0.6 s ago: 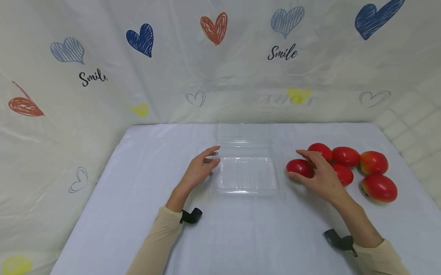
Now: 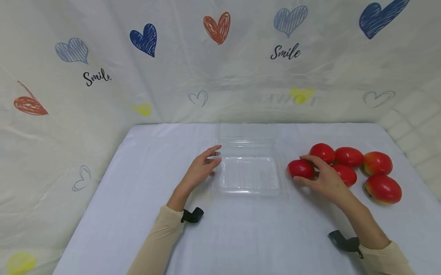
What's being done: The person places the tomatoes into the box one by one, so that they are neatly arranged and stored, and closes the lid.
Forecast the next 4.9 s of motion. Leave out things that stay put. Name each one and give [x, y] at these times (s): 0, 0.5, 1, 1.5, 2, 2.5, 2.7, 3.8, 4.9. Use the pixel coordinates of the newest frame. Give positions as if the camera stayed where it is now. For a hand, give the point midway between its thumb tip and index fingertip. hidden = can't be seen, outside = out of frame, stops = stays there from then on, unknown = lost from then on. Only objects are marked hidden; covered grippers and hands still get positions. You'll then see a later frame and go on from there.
red and yellow tomato: [301, 170] [302, 166] [302, 163] [301, 159] [298, 156] [294, 155] [292, 154] [279, 149] [262, 150]
right hand: [304, 169] [307, 165] [307, 161] [306, 158] [303, 154] [299, 153] [297, 153] [283, 145] [266, 149]

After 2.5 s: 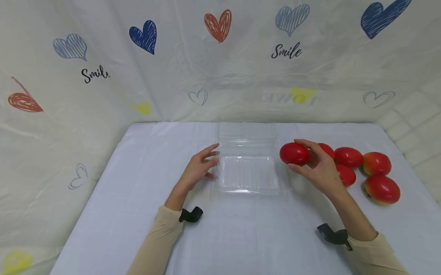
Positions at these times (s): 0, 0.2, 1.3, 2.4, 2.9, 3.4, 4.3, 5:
red and yellow tomato: [294, 154] [293, 154] [279, 148] [262, 150] [259, 149] [256, 150] [248, 151] [243, 154]
right hand: [299, 153] [298, 153] [283, 145] [266, 148] [261, 149] [259, 152] [251, 150] [246, 155]

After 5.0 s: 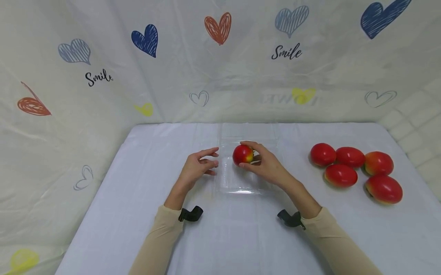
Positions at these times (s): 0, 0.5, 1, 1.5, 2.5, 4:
red and yellow tomato: [243, 155] [240, 157] [238, 158] [235, 158] [230, 159] [230, 158]
right hand: [247, 155] [244, 157] [243, 158] [240, 159] [237, 160] [242, 156]

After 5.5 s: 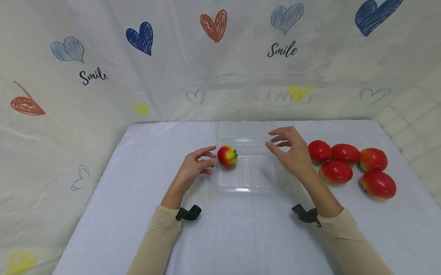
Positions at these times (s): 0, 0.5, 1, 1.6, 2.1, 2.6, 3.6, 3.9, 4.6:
red and yellow tomato: [319, 151] [319, 151] [319, 151] [319, 151] [319, 151] [319, 151] [319, 151] [316, 152] [308, 152]
right hand: [274, 139] [284, 138] [292, 139] [300, 140] [308, 141] [316, 140] [322, 146] [317, 151] [313, 153]

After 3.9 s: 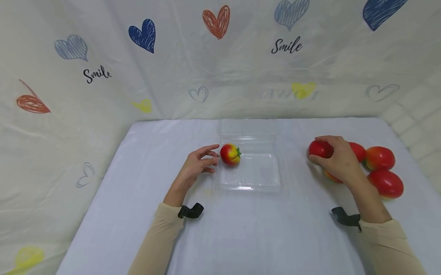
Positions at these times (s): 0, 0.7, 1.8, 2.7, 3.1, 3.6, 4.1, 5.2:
red and yellow tomato: [320, 150] [313, 150] [308, 142] [302, 143] [296, 143] [291, 147] [286, 149] [275, 153]
right hand: [321, 149] [317, 151] [313, 143] [308, 143] [305, 143] [296, 146] [292, 148] [279, 154]

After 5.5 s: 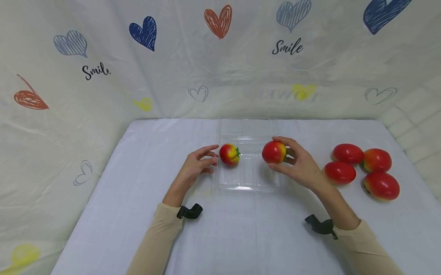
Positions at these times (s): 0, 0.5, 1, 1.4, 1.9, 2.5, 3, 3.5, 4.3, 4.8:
red and yellow tomato: [274, 153] [265, 155] [259, 158] [255, 160] [249, 163] [243, 167] [239, 169] [236, 171] [233, 172] [230, 174]
right hand: [276, 152] [269, 155] [263, 157] [260, 159] [255, 161] [248, 167] [244, 169] [242, 170] stops

